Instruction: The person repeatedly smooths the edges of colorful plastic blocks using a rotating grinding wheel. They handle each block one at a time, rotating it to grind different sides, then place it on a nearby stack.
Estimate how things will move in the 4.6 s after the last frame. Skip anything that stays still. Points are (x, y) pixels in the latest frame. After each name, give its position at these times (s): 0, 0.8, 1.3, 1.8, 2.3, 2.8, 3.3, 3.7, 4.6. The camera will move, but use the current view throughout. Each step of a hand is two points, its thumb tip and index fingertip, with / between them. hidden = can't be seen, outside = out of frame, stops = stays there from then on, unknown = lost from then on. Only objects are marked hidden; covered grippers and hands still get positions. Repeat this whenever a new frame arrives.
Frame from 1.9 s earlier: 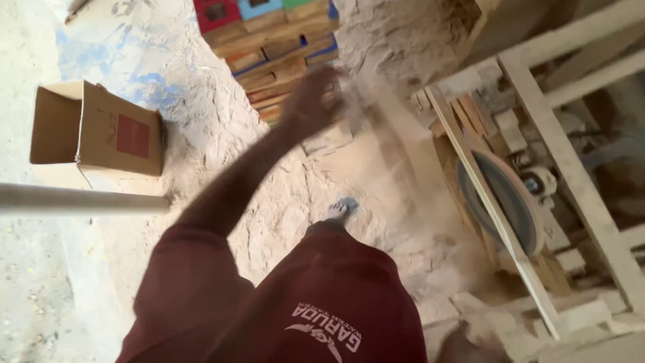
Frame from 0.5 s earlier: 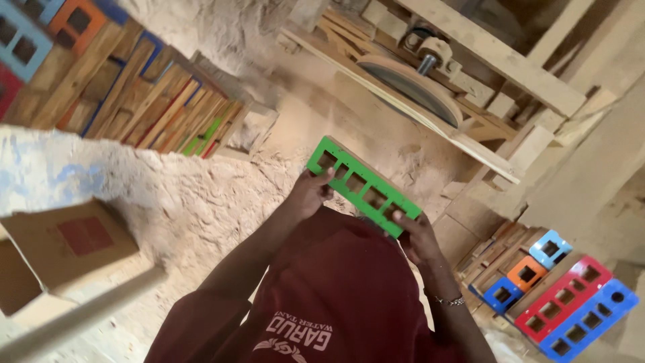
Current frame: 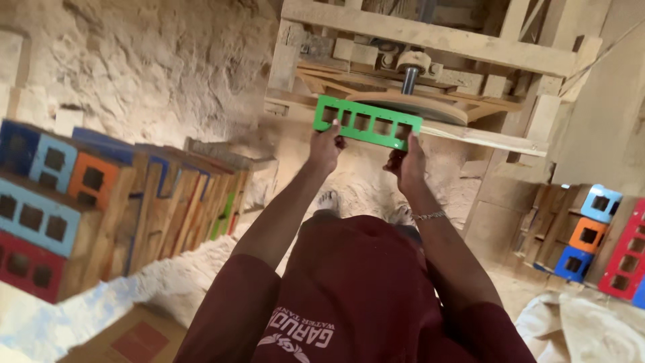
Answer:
green-faced wooden block with cutouts: (368, 123) (449, 139) (513, 163) (398, 189) (376, 162) (439, 175) (399, 186) (363, 129) (459, 142)
left hand: (338, 121)/(339, 124) (408, 141)/(408, 141) (444, 169)/(445, 172) (391, 172)/(389, 167) (372, 143)/(377, 151) (434, 157)/(433, 163) (372, 180)/(374, 169) (337, 132)/(338, 130) (421, 146)/(418, 140)
right hand: (414, 134)/(401, 144) (498, 146)/(476, 165) (558, 166)/(545, 174) (412, 164)/(408, 170) (391, 143)/(382, 159) (459, 154)/(437, 162) (429, 182)/(441, 171) (409, 139)/(397, 150) (510, 150)/(491, 161)

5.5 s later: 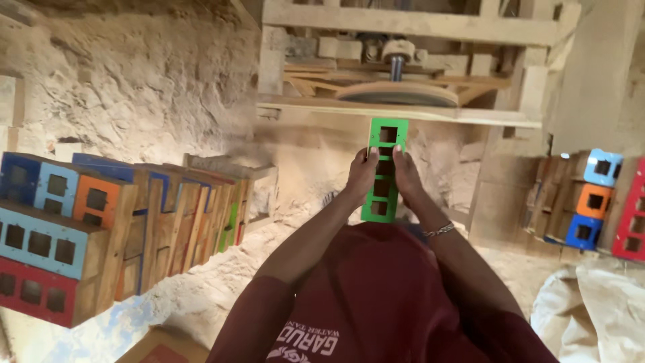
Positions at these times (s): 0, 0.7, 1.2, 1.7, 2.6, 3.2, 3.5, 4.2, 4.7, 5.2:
green-faced wooden block with cutouts: (384, 169) (412, 151) (439, 144) (401, 143) (412, 115) (393, 173) (384, 161) (364, 142) (358, 162) (405, 129)
left hand: (375, 148)/(381, 149) (404, 124)/(406, 134) (433, 130)/(429, 137) (372, 132)/(377, 125) (384, 112)/(391, 116) (391, 169)/(390, 147) (361, 182)/(352, 173) (335, 161)/(341, 164) (321, 161)/(315, 150) (374, 117)/(382, 119)
right hand: (399, 142)/(386, 153) (430, 119)/(413, 137) (452, 125)/(442, 142) (453, 148)/(434, 154) (458, 130)/(436, 145) (408, 171)/(416, 148) (414, 139)/(406, 136) (394, 110)/(397, 122) (401, 160)/(395, 159) (441, 126)/(436, 133)

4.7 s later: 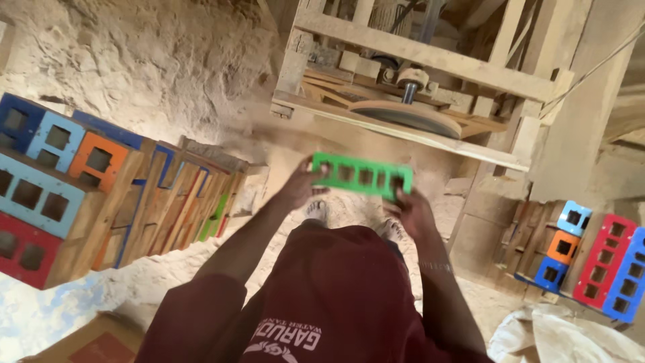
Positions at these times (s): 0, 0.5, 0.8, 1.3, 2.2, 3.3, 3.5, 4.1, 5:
green-faced wooden block with cutouts: (362, 176) (411, 155) (388, 168) (413, 148) (373, 181) (373, 179) (383, 205) (414, 167) (401, 194)
left hand: (327, 166)/(321, 156) (383, 138)/(390, 141) (379, 138)/(382, 144) (387, 133)/(391, 137) (342, 196)/(340, 191) (337, 189)/(337, 163) (377, 202)/(378, 179) (393, 150)/(396, 151) (360, 196)/(358, 174)
right hand: (404, 183)/(398, 181) (447, 159)/(439, 166) (422, 184)/(402, 186) (446, 160)/(433, 175) (406, 165)/(399, 160) (404, 174)/(406, 160) (395, 191)/(407, 172) (455, 180)/(458, 179) (431, 225)/(451, 223)

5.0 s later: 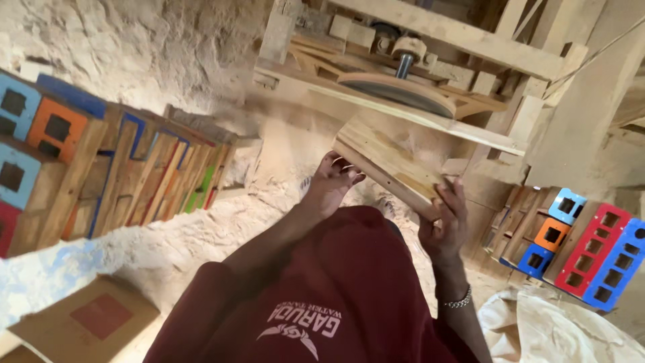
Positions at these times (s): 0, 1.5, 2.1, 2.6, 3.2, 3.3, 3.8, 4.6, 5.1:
green-faced wooden block with cutouts: (391, 169) (406, 98) (515, 150) outside (601, 244) (588, 236) (599, 248) (592, 246) (588, 244)
long light-blue-faced wooden block with cutouts: (14, 176) (14, 176) (14, 176) (14, 176) (14, 176) (14, 176) (14, 176) (63, 148) (323, 161)
left hand: (350, 172)/(350, 150) (373, 99)/(375, 110) (470, 139)/(468, 151) (466, 240)/(462, 235) (357, 210)/(351, 209) (357, 213)/(353, 211) (333, 204)/(326, 202) (149, 164)/(111, 154) (363, 209)/(341, 185)
right hand: (420, 202)/(440, 200) (451, 119)/(438, 119) (550, 171)/(529, 163) outside (559, 199)/(572, 208) (553, 194)/(564, 204) (551, 187)/(571, 186) (374, 201)/(377, 187) (374, 185)/(366, 173)

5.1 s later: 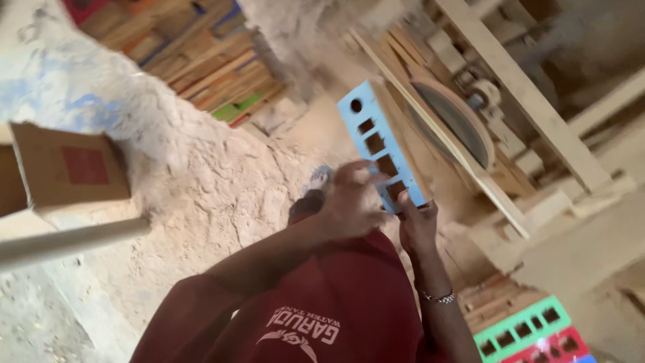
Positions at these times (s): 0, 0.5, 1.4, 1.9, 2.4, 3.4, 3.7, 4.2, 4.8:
long light-blue-faced wooden block with cutouts: (383, 147) (415, 159) (465, 173) (529, 245) (446, 255) (457, 225) (474, 241) (434, 183) (445, 164)
left hand: (384, 211)/(380, 179) (390, 142)/(387, 145) (436, 155)/(435, 161) (483, 219)/(481, 223) (432, 247)/(443, 231) (461, 204)/(454, 213) (475, 226)/(466, 230) (403, 165)/(403, 163) (417, 149)/(417, 154)
right hand: (407, 197)/(403, 184) (449, 201)/(433, 194) (499, 210)/(472, 212) (567, 285)/(527, 282) (469, 255)/(480, 252) (487, 218)/(459, 214) (500, 239)/(471, 234) (467, 221)/(451, 216) (479, 201)/(458, 197)

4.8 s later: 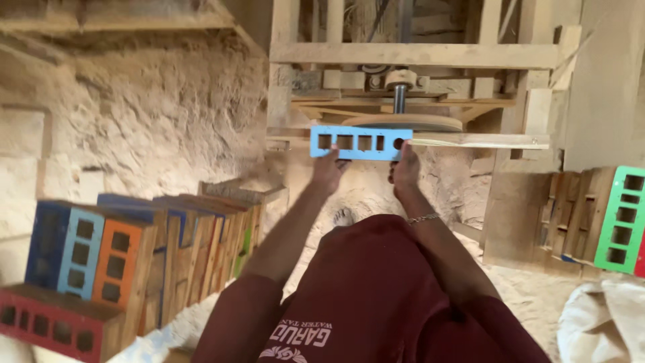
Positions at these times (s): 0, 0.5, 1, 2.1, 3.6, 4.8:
long light-blue-faced wooden block with cutouts: (361, 143) (439, 143) (422, 198) (434, 168) (399, 160) (368, 186)
left hand: (338, 148)/(344, 149) (413, 146)/(409, 143) (408, 198)/(406, 179) (424, 154)/(425, 166) (372, 137)/(380, 138) (342, 210)/(347, 208)
right hand: (411, 141)/(397, 151) (502, 138)/(479, 153) (435, 184)/(450, 168) (450, 145)/(430, 159) (442, 169)/(427, 178) (397, 154)/(387, 157)

